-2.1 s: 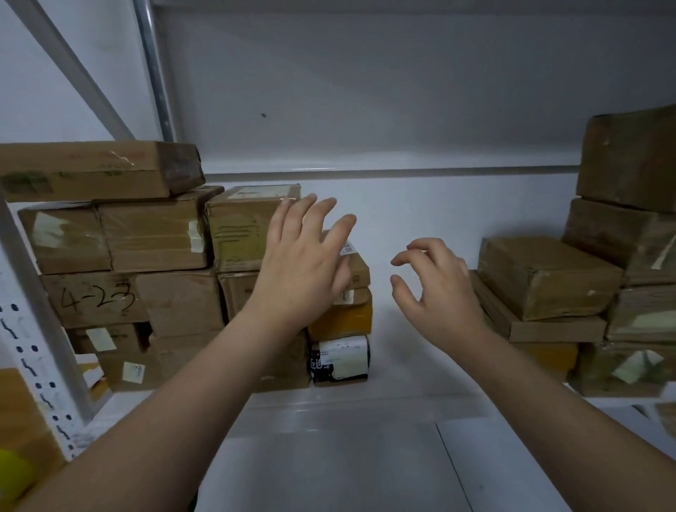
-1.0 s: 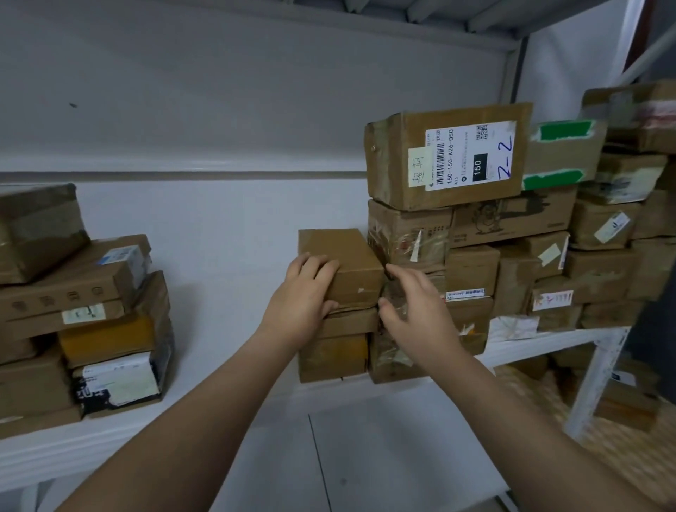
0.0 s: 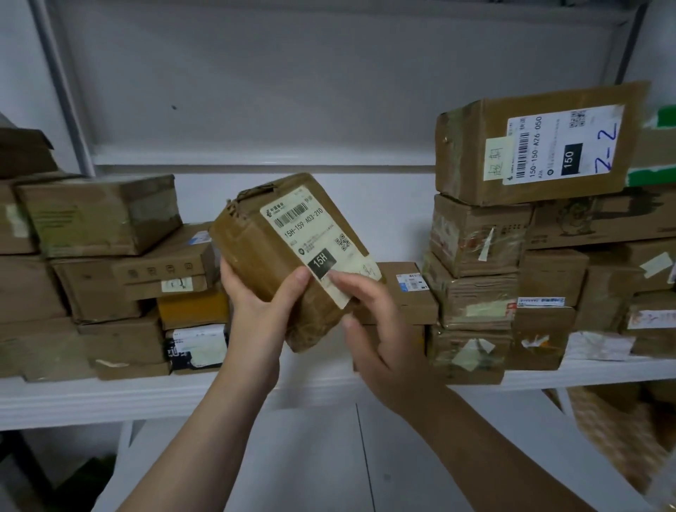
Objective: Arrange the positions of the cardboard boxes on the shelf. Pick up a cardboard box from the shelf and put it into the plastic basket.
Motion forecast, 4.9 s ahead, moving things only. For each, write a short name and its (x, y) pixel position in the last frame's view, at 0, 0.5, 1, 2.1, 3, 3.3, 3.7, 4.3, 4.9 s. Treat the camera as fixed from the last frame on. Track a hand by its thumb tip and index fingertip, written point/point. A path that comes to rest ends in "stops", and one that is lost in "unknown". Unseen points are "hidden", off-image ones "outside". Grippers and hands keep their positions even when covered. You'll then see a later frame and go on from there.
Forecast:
taped cardboard box with 15H label: (294, 259) (327, 266) (302, 284) outside outside outside outside outside outside
left hand: (310, 271)/(236, 235) (298, 285)/(274, 241) (263, 305)/(259, 266) outside outside outside outside outside outside
right hand: (343, 311)/(333, 267) (369, 295)/(375, 261) (360, 306)/(360, 279) outside outside outside outside outside outside

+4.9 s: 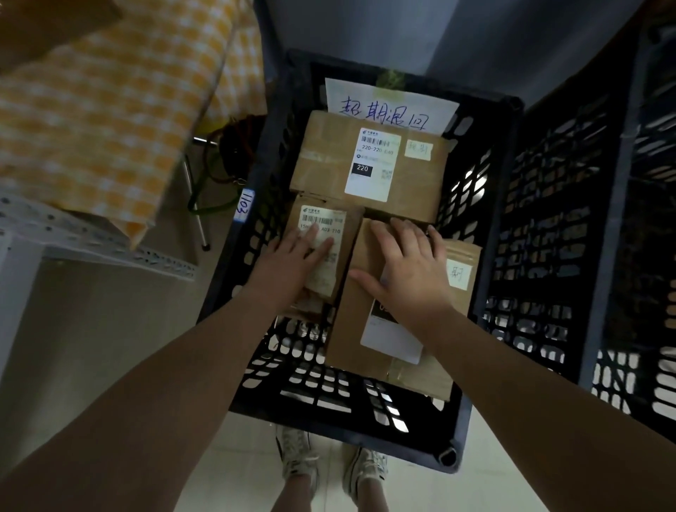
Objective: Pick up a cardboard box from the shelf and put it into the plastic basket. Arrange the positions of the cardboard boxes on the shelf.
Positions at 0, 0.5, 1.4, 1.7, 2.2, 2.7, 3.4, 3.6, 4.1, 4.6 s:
taped cardboard box with 15H label: (319, 253) (313, 256) (331, 483) (331, 483) hidden hidden hidden hidden hidden hidden
left hand: (306, 284)/(329, 230) (297, 272)/(312, 226) unknown

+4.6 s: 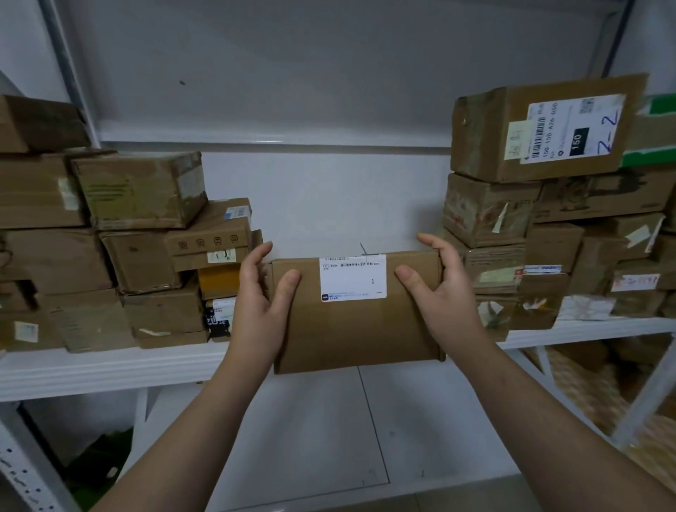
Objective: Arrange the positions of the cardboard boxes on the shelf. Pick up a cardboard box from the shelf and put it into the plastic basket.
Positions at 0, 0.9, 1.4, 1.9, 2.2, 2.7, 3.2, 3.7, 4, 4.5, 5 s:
flat cardboard box with blue-white label: (357, 311) (348, 295) (306, 318) (297, 302) stops
cardboard box with yellow tape and white label: (401, 303) (401, 303) (401, 303) (401, 303) (401, 303) (402, 286) (399, 297) (391, 293) (379, 299) (373, 343) (466, 427)
left hand: (293, 270)/(272, 239) (268, 318)/(249, 285) (259, 355)/(267, 326) (259, 347)/(269, 324) (283, 343)/(294, 322) (411, 297)/(400, 270) (393, 298)/(384, 289) (406, 341)/(373, 298) (374, 354)/(344, 307) (353, 417)/(328, 339) outside/(418, 409)
right hand: (399, 266)/(418, 234) (369, 334)/(385, 294) (302, 361)/(298, 326) (294, 331)/(292, 312) (319, 319)/(313, 309) (432, 312)/(432, 295) (431, 307)/(428, 299) (421, 328)/(423, 304) (402, 353)/(420, 309) (385, 413)/(421, 351) outside/(520, 441)

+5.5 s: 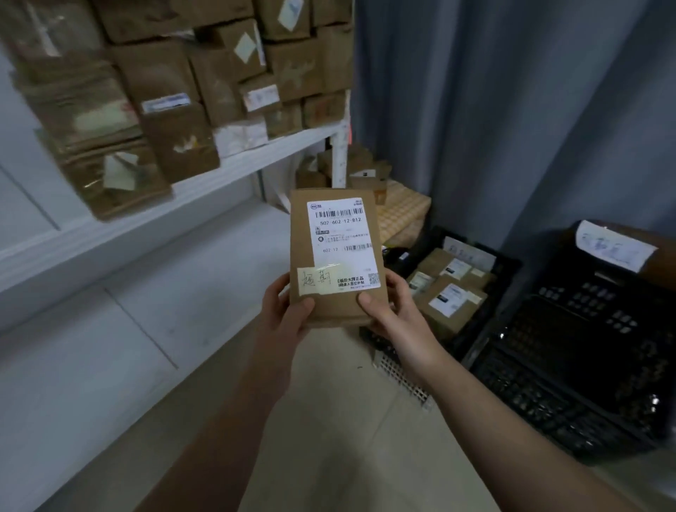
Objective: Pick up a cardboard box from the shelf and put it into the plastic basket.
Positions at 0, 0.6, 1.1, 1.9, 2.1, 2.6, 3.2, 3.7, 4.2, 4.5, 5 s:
cardboard box with yellow tape and white label: (337, 255) (433, 245) (445, 219) (394, 286) (398, 284) (415, 247) (449, 262) (447, 259) (443, 254) (446, 246) (447, 248)
left hand: (313, 297)/(301, 274) (417, 255)/(419, 243) (429, 213)/(433, 199) (385, 273)/(379, 269) (390, 272)/(383, 268) (407, 247)/(406, 236) (435, 257)/(447, 242) (434, 255)/(438, 242) (432, 253)/(436, 240) (432, 242)/(437, 230) (383, 196)/(387, 179)
right hand: (359, 294)/(374, 265) (449, 260)/(458, 256) (461, 223)/(465, 227) (401, 284)/(406, 285) (405, 277)/(414, 279) (416, 252)/(434, 249) (463, 256)/(467, 251) (466, 251)/(473, 252) (466, 250)/(468, 247) (462, 245)/(464, 240) (414, 195)/(416, 185)

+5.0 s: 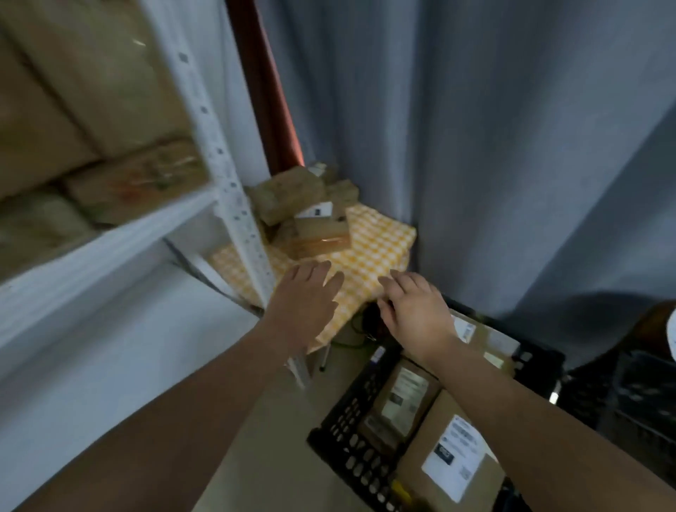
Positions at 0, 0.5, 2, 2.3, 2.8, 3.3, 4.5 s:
left hand: (324, 318)/(329, 283) outside unknown
right hand: (383, 312)/(385, 290) outside unknown

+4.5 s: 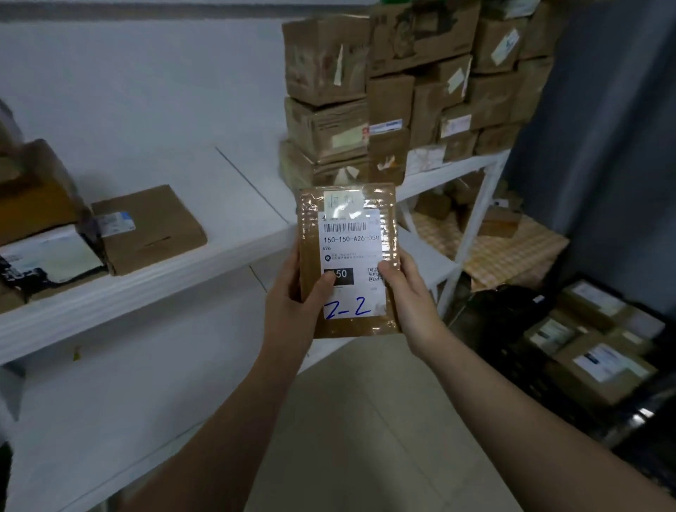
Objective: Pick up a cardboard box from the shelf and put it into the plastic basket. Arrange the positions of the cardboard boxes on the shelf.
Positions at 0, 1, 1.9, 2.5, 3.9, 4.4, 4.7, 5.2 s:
cardboard box marked 2-2: (349, 261) (667, 322) outside (670, 323) outside hidden hidden hidden
left hand: (330, 273)/(310, 234) (646, 313)/(626, 300) (673, 299)/(669, 287) (651, 324)/(655, 312) outside (623, 131)/(614, 96) (475, 113)/(451, 81) (334, 56)/outside
right hand: (381, 262)/(382, 244) outside outside (664, 345)/(675, 327) outside outside/(671, 70) (523, 84)/(501, 61) (372, 44)/(376, 10)

